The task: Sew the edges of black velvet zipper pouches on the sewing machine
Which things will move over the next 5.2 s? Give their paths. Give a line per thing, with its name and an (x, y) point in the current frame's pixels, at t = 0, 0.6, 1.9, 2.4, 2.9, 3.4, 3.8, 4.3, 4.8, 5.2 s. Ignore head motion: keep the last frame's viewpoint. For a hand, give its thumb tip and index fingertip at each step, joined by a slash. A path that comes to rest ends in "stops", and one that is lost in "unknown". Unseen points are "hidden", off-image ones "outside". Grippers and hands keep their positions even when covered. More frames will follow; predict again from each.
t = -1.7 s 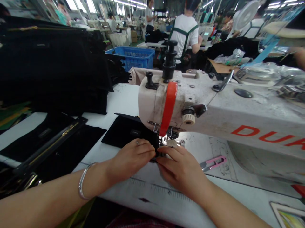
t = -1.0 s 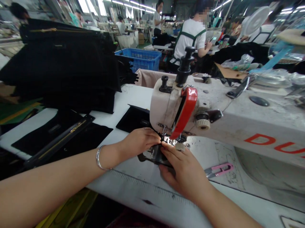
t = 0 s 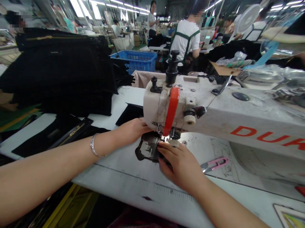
black velvet zipper pouch: (133, 114) (129, 167) (140, 164) (139, 163) (141, 152) (141, 152) (143, 142) (145, 128) (144, 117) (142, 116)
left hand: (149, 131)/(158, 131) (147, 145)/(157, 142) (144, 201)/(155, 196) (144, 203)/(153, 200) (145, 185)/(153, 186) (143, 189)/(153, 188) (147, 176)/(154, 176) (153, 153)/(157, 154) (157, 137)/(161, 139) (158, 135)/(163, 136)
right hand: (162, 159)/(157, 150) (162, 164)/(152, 150) (160, 215)/(153, 210) (161, 214)/(154, 207) (160, 204)/(154, 200) (165, 205)/(153, 195) (161, 193)/(152, 178) (163, 168)/(156, 157) (164, 158)/(159, 147) (164, 157)/(159, 146)

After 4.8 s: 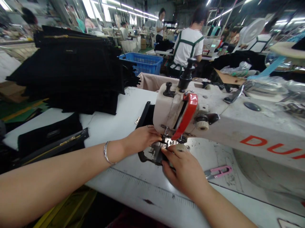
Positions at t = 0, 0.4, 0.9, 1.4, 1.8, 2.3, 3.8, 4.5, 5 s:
black velvet zipper pouch: (149, 118) (147, 117) (143, 119) (133, 160) (135, 154) (136, 151) (138, 130) (139, 125) (136, 126)
left hand: (161, 140)/(164, 142) (161, 138)/(167, 139) (159, 139)/(163, 141) (158, 190)/(164, 170) (154, 175)/(162, 166) (153, 176)/(162, 166) (159, 149)/(162, 150) (161, 142)/(162, 144) (158, 143)/(160, 143)
right hand: (167, 162)/(162, 150) (166, 161)/(162, 149) (167, 161)/(162, 151) (172, 165)/(161, 161) (176, 165)/(165, 166) (173, 167)/(162, 162) (169, 158)/(163, 154) (170, 156)/(164, 147) (168, 158)/(162, 148)

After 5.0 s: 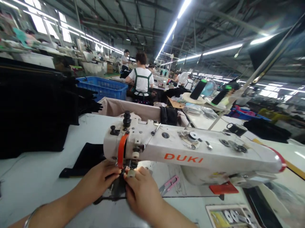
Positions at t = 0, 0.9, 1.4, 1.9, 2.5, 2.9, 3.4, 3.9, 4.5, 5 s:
black velvet zipper pouch: (91, 161) outside hidden hidden hidden hidden hidden hidden hidden hidden
black velvet zipper pouch: outside outside outside outside hidden hidden hidden hidden hidden (74, 188)
left hand: (118, 173)/(121, 173) outside unknown

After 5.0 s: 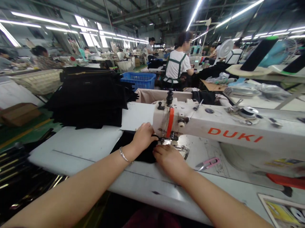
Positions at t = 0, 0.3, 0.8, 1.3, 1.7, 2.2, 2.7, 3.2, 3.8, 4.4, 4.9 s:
black velvet zipper pouch: (133, 149) (137, 149) (137, 146) (137, 145) (139, 144) (140, 146) (141, 142) (142, 141) (141, 135) (141, 129) (138, 134)
left hand: (157, 138)/(156, 135) (159, 147)/(163, 144) (158, 150)/(163, 146) (159, 161)/(163, 148) (150, 158)/(162, 154) (155, 160)/(163, 156) (156, 161)/(165, 159) (158, 161)/(163, 161) (159, 152)/(162, 153) (161, 143)/(162, 144) (161, 145)/(162, 146)
right hand: (157, 157)/(153, 157) (164, 162)/(159, 156) (163, 162)/(157, 157) (166, 164)/(158, 158) (173, 153)/(172, 150) (163, 171)/(159, 170) (164, 168)/(161, 169) (166, 167)/(162, 165) (166, 165)/(162, 156) (166, 163)/(162, 153) (166, 162)/(162, 152)

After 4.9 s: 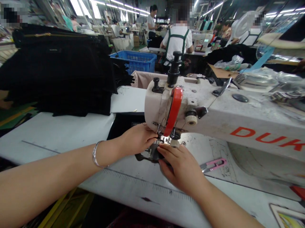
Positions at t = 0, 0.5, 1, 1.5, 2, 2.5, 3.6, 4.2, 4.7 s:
black velvet zipper pouch: (129, 125) (136, 179) (138, 161) (137, 162) (138, 162) (141, 148) (144, 116) (130, 126) (131, 155)
left hand: (156, 140)/(158, 140) (151, 148)/(159, 145) (135, 198)/(149, 189) (137, 204)/(151, 198) (144, 206)/(152, 203) (143, 185)/(153, 184) (156, 136)/(159, 138) (156, 143)/(159, 142) (153, 178)/(160, 158)
right hand: (162, 161)/(157, 149) (163, 161)/(155, 151) (167, 191)/(159, 191) (155, 212)/(150, 209) (158, 217)/(151, 211) (156, 199)/(150, 189) (163, 157)/(159, 146) (163, 156)/(159, 147) (168, 160)/(159, 156)

